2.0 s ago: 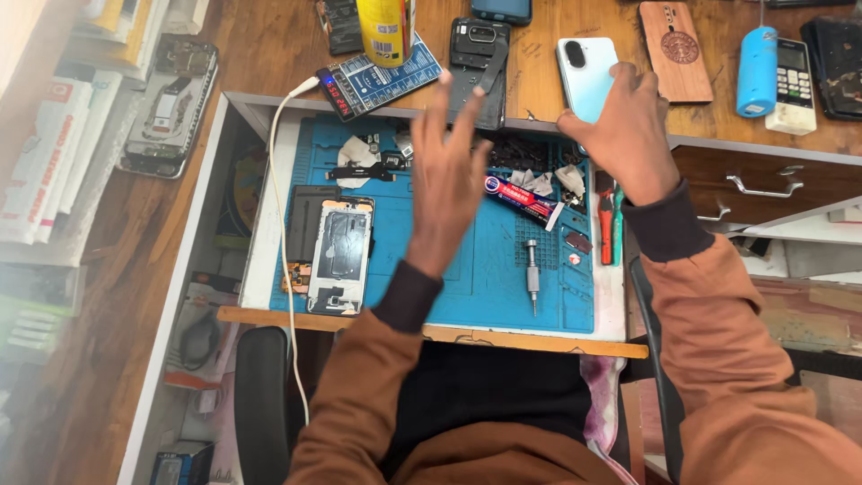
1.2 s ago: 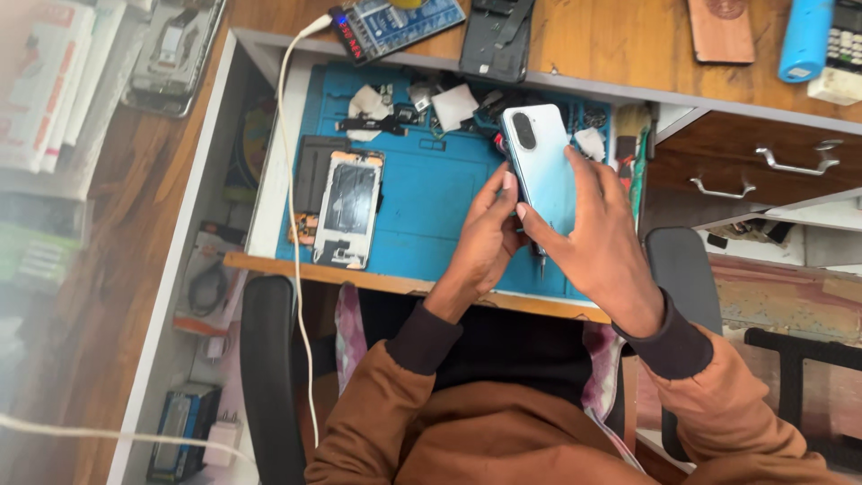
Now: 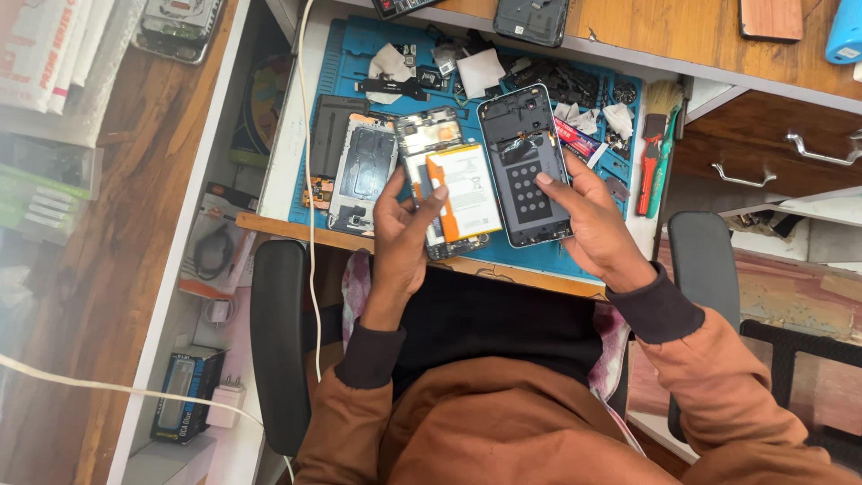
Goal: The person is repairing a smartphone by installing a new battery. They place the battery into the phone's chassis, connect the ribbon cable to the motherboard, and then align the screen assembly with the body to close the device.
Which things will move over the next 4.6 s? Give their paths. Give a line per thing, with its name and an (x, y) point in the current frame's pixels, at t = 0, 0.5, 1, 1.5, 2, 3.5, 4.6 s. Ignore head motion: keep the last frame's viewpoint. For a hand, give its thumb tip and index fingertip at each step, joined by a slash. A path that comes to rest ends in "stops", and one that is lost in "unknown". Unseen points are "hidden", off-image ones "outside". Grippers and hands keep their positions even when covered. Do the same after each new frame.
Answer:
smartphone chassis with motherboard: (443, 185) (412, 186) (462, 197) (461, 199) (464, 204) (471, 208) (437, 195)
light blue phone back cover with black inside: (528, 166) (492, 175) stops
white and orange phone battery: (463, 194) (430, 195) (482, 221) (579, 186) (559, 214) (553, 220) (553, 220)
left hand: (444, 192)/(431, 158) (401, 191)/(396, 156) (435, 197)/(449, 171) (431, 198)/(445, 170) (436, 196)/(459, 172) (456, 195)/(467, 177) (414, 186)/(428, 164)
right hand: (540, 178)/(528, 150) (500, 186)/(503, 150) (498, 209)/(503, 193) (600, 164)/(594, 145) (556, 204)/(576, 175) (472, 227)/(481, 214) (500, 186)/(488, 174)

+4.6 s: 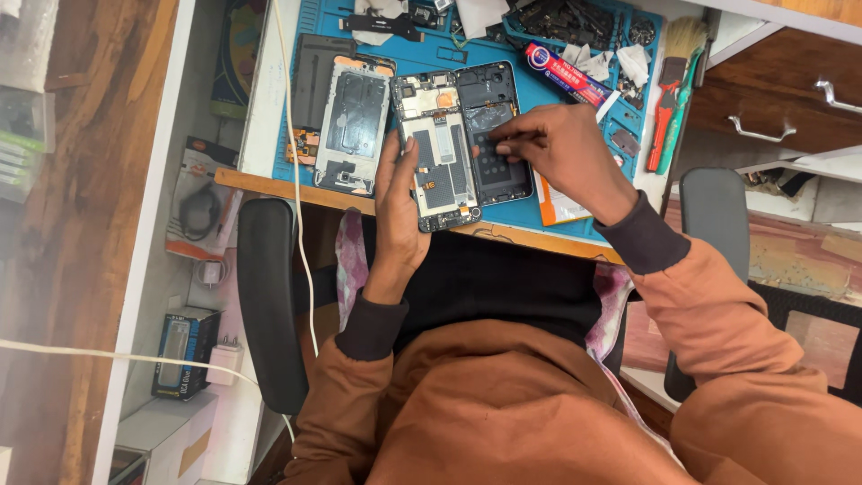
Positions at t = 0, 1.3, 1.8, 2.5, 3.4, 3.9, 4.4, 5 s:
smartphone chassis with motherboard: (438, 152) (438, 151) (438, 151) (435, 151) (435, 154) (435, 152) (439, 155) (477, 176)
left hand: (413, 142)/(428, 118) (412, 145)/(426, 122) (414, 144)/(434, 121) (409, 146)/(423, 123) (409, 146)/(423, 123) (411, 143)/(425, 121) (415, 144)/(429, 123) (464, 165)/(479, 142)
right hand: (507, 143)/(494, 130) (493, 146)/(496, 138) (508, 133)/(498, 128) (500, 139)/(496, 131) (493, 159)/(499, 159) (479, 154)/(475, 140) (451, 159)/(437, 140) (492, 116)/(495, 100)

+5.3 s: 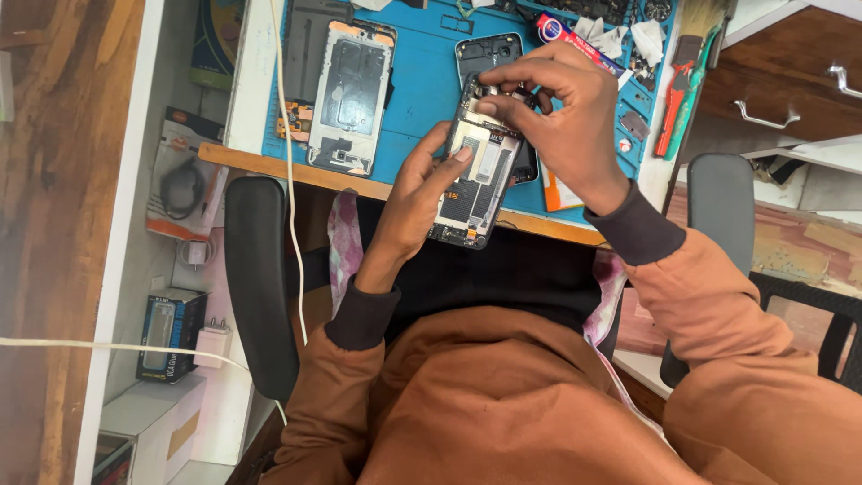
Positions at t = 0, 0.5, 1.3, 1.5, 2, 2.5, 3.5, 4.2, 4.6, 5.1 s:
smartphone chassis with motherboard: (480, 163) (478, 163) (477, 163) (477, 162) (476, 162) (471, 166) (469, 149) (476, 155) stops
left hand: (467, 150)/(481, 125) (466, 149)/(480, 126) (466, 153)/(476, 127) (465, 152)/(475, 126) (464, 150)/(473, 128) (459, 147)/(472, 129) (446, 140)/(464, 118) (456, 145)/(474, 123) stops
right hand: (482, 101)/(489, 76) (478, 108)/(479, 72) (476, 89)/(459, 76) (473, 87)/(456, 75) (485, 83)/(457, 75) (473, 101)/(453, 76) (504, 128)/(507, 117) (532, 77)/(520, 55) (538, 83)/(534, 61) (473, 115)/(475, 92)

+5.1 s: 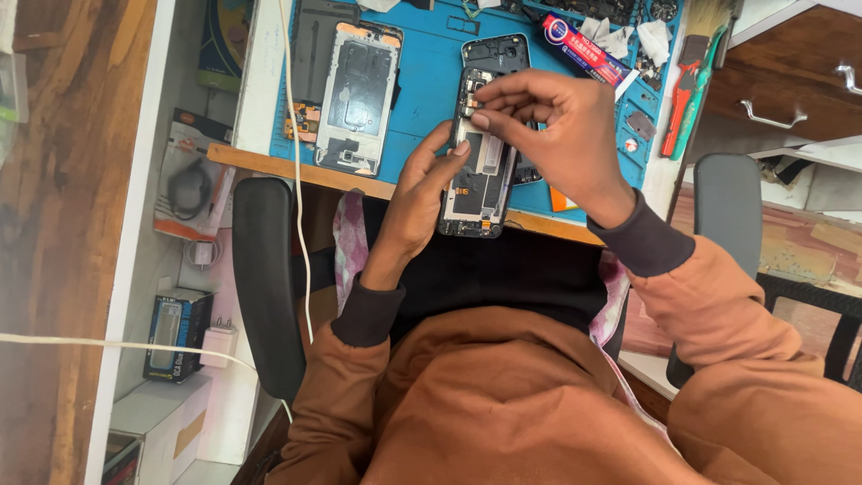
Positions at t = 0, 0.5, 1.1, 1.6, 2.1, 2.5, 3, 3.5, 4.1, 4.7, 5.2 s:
right hand: (480, 114)/(482, 92) (474, 126)/(477, 104) (472, 125)/(471, 105) (478, 136)/(467, 115) (481, 132)/(476, 104) (465, 209)/(465, 181) (525, 111)/(525, 98) (510, 150)/(518, 131) (539, 98)/(547, 84) (520, 88)/(509, 78) (510, 75)/(513, 70)

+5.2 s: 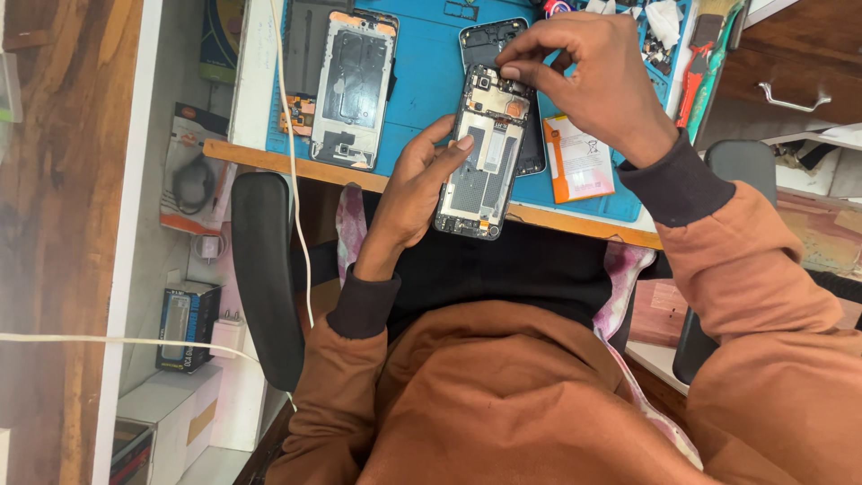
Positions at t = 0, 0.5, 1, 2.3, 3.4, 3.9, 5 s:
smartphone chassis with motherboard: (483, 154) (485, 153) (484, 149) (481, 147) (475, 141) (472, 137) (459, 126)
left hand: (469, 140)/(483, 119) (470, 138)/(484, 117) (468, 137)/(483, 113) (466, 137)/(479, 111) (452, 128)/(471, 108) (451, 125)/(467, 102) (437, 118)/(449, 97)
right hand: (507, 65)/(509, 59) (503, 69)/(500, 59) (510, 53)/(500, 50) (509, 64)/(490, 67) (481, 160)/(476, 147) (464, 162)/(471, 144) (499, 182)/(494, 168)

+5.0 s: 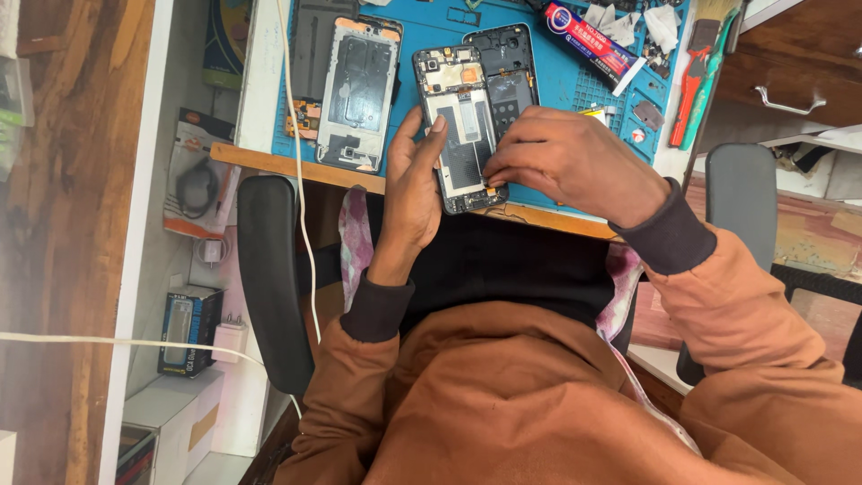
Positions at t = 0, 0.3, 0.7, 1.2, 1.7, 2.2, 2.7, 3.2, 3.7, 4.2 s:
smartphone chassis with motherboard: (461, 129) (458, 132) (463, 134) (456, 133) (464, 131) (459, 132) (461, 129) (443, 121) stops
left hand: (439, 121)/(450, 101) (441, 121)/(453, 99) (443, 125)/(452, 99) (440, 123)/(451, 102) (443, 132)/(451, 102) (441, 131)/(447, 101) (441, 124)/(447, 98) (424, 124)/(427, 97) stops
right hand: (501, 183)/(495, 170) (494, 195)/(499, 182) (517, 160)/(521, 140) (490, 200)/(486, 188) (527, 126)/(527, 113) (467, 175)/(469, 159) (457, 183)/(462, 171) (518, 125)/(521, 116) (483, 149)/(491, 120) (486, 159)/(491, 139)

